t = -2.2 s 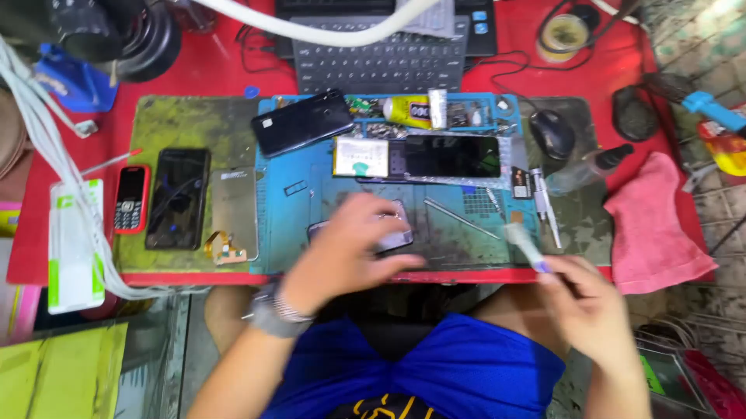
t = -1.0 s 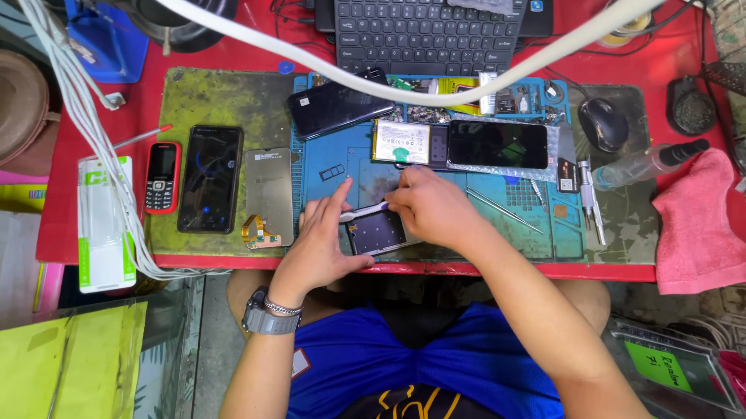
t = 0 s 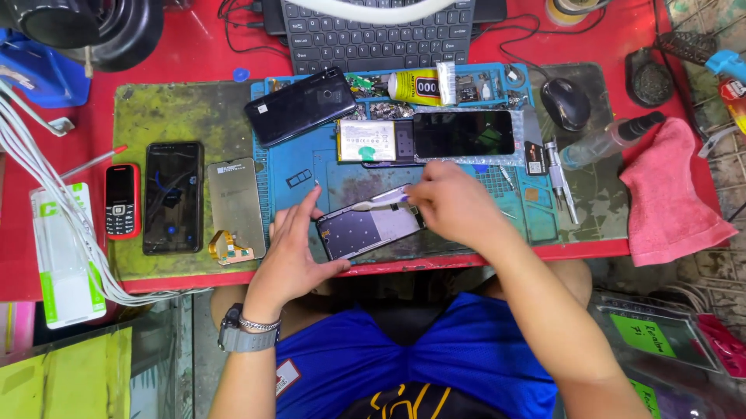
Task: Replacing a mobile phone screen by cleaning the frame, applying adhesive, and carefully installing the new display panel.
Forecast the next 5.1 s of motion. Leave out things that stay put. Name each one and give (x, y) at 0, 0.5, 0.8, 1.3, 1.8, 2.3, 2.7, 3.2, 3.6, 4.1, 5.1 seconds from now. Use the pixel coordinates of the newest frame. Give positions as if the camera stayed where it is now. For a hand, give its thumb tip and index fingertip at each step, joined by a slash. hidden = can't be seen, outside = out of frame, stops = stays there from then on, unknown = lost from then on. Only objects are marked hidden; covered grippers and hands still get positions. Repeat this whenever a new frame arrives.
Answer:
white and purple toothbrush: (394, 200) (355, 249) (355, 254) (357, 254) (409, 241) (452, 232) (476, 216) (475, 204) (460, 194) (470, 198) (513, 193)
phone frame without screen: (371, 226) (368, 222) (369, 223) (368, 223) (372, 226) (374, 227) (376, 227) (377, 228) (377, 228) (376, 232) (386, 308)
left hand: (347, 270)/(317, 191) (347, 269)/(321, 201) (345, 269)/(322, 202) (346, 269)/(324, 202) (347, 268)/(324, 203) (346, 268)/(325, 204) (346, 270)/(327, 205) (347, 270)/(327, 205) (347, 270)/(327, 205) (343, 273)/(325, 207) (349, 330)/(394, 224)
right hand: (416, 201)/(410, 203) (381, 250)/(376, 251) (382, 254)/(380, 255) (383, 255)/(380, 254) (439, 244)/(431, 244) (471, 237)/(461, 235) (493, 225)/(486, 222) (491, 213)/(484, 211) (471, 200)/(466, 198) (481, 205)/(476, 200) (526, 199)/(525, 193)

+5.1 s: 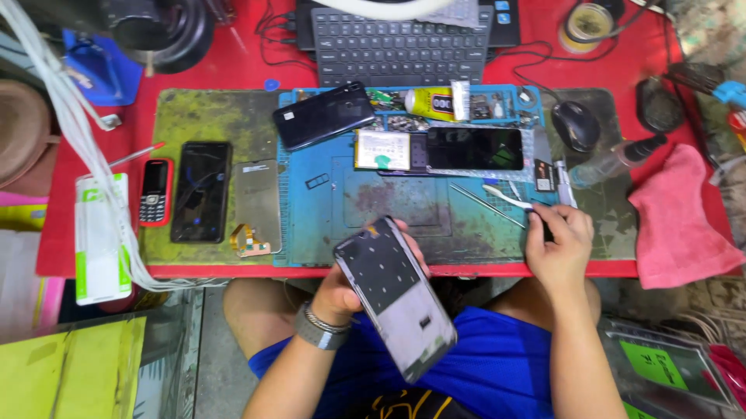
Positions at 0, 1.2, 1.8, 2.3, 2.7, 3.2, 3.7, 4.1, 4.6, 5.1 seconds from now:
white and purple toothbrush: (520, 204) (552, 231) stops
phone frame without screen: (394, 298) (427, 306) (405, 305) (357, 239) (377, 223) (382, 233) stops
new display panel with orange flex cable: (474, 149) (474, 149) (474, 149) (464, 150) (493, 152) (505, 215) (479, 240) (477, 245) (480, 238) (471, 237)
left hand: (358, 316)/(406, 224) (407, 320)/(442, 253) (389, 303)/(420, 258) (335, 240)/(355, 192) (367, 253)/(335, 194) (362, 270)/(341, 214) (406, 309)/(391, 227) (426, 299)/(408, 219) (398, 248)/(400, 248) (400, 243)/(402, 242)
right hand: (535, 215)/(534, 209) (492, 244)/(489, 237) (452, 243)/(446, 256) (470, 177)/(462, 137) (479, 189)/(489, 112) (531, 252)/(511, 168) (498, 276)/(502, 194) (496, 289)/(506, 204) (496, 279)/(511, 198) (483, 280)/(502, 199)

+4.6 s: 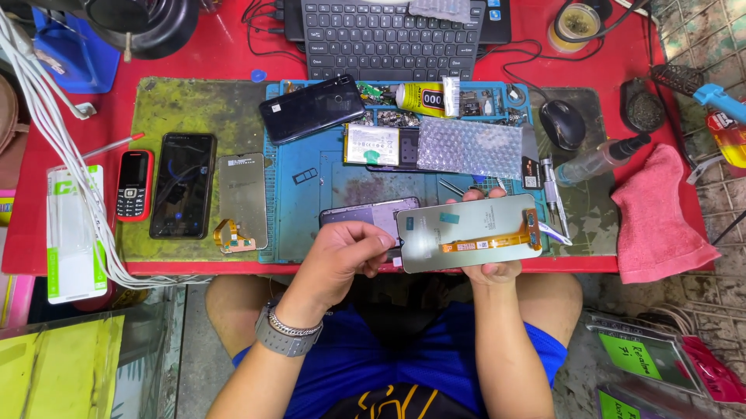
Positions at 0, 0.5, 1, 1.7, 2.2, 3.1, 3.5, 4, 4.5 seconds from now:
new display panel with orange flex cable: (469, 233) (460, 232) (452, 219) (458, 213) (460, 220) (426, 250) (391, 224) (437, 201) (512, 182)
left hand: (388, 242)/(390, 243) (390, 238)/(392, 237) (383, 224)/(382, 233) (368, 221)/(371, 229) (390, 294)/(372, 308) (410, 307)/(415, 280) (358, 235)/(358, 239) (371, 276)/(354, 201) (339, 264)/(341, 199)
right hand: (484, 274)/(500, 194) (472, 274)/(490, 194) (459, 260)/(480, 185) (470, 251)/(488, 181) (477, 246)/(481, 186) (452, 230)/(398, 236) (401, 255)/(415, 228) (428, 245)/(451, 207) (490, 228)/(499, 191)

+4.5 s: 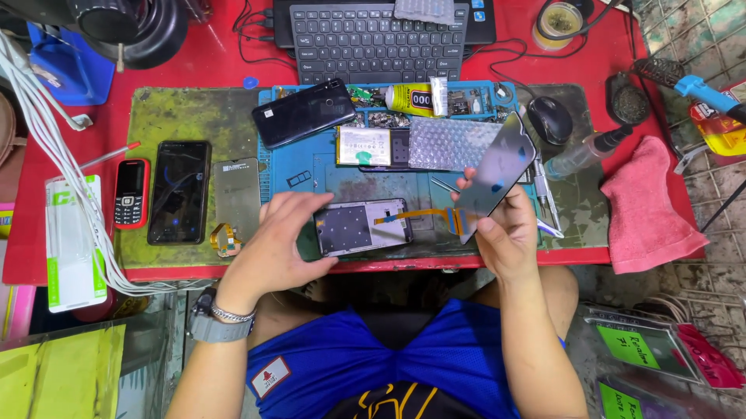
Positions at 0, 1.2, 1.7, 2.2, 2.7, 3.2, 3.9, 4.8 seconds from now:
phone frame without screen: (362, 227) (367, 224) (358, 223) (375, 232) (384, 230) (372, 225) stops
new display panel with orange flex cable: (497, 175) (513, 202) (512, 213) (489, 218) (430, 217) (389, 215) (379, 222) (376, 222)
left hand: (333, 262)/(333, 198) (358, 264)/(351, 182) (335, 260)/(331, 180) (369, 270)/(356, 189) (384, 266)/(366, 184) (377, 250)/(360, 179) (382, 237)/(371, 176) (376, 234)/(367, 173)
right hand: (479, 221)/(487, 185) (487, 253)/(501, 194) (486, 266)/(495, 204) (465, 273)/(468, 210) (423, 273)/(424, 215) (400, 268)/(399, 215) (392, 268)/(390, 219) (389, 271)/(383, 220)

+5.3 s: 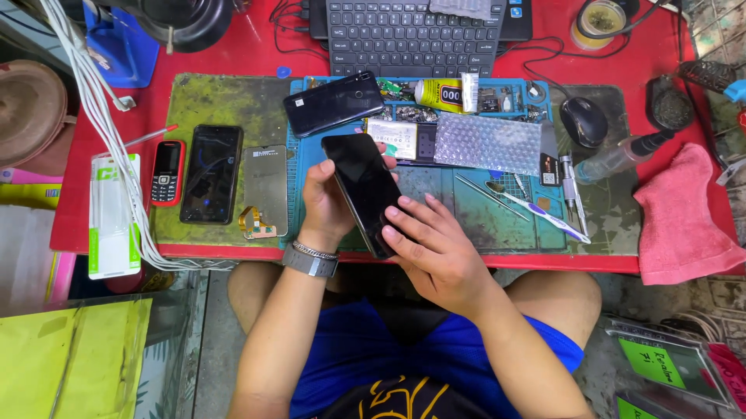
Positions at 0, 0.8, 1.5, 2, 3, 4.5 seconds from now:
phone frame without screen: (366, 196) (386, 198) (393, 256) (359, 208) (380, 203) (413, 208)
new display panel with orange flex cable: (366, 194) (385, 197) (391, 255) (358, 208) (381, 201) hidden
left hand: (330, 160)/(375, 137) (364, 202)/(401, 158) (363, 233)/(421, 213) (326, 191)/(381, 151) (357, 192)/(391, 147) (388, 201)/(381, 161)
right hand: (387, 255)/(378, 233) (365, 326)/(372, 237) (404, 159)/(418, 113) (376, 307)/(390, 254) (409, 258)/(393, 244) (425, 237)/(428, 205)

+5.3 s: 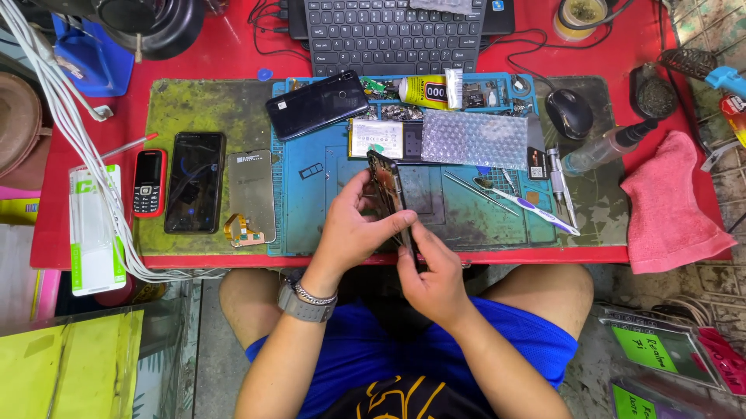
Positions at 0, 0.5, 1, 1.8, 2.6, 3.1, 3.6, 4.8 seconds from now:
phone frame without screen: (393, 207) (401, 199) (398, 179) (382, 198) (400, 215) stops
new display panel with orange flex cable: (406, 219) (423, 217) (417, 228) (477, 154) (455, 136) stops
yellow glue tube: (431, 91) (431, 91) (431, 91) (431, 91) (429, 90) (454, 52) (495, 217) (390, 289)
left hand: (413, 218)/(382, 174) (434, 193)/(379, 170) (429, 166)/(375, 156) (382, 217)/(335, 161) (376, 248)/(369, 197) (365, 237)/(352, 199) (380, 300)/(369, 311) (382, 237)/(386, 239)
right hand: (403, 248)/(405, 215) (425, 229)/(402, 203) (427, 228)/(391, 212) (530, 131)/(484, 155) (458, 88)/(472, 86) (476, 44)/(480, 49) (532, 221)/(543, 216) (399, 238)/(401, 252)

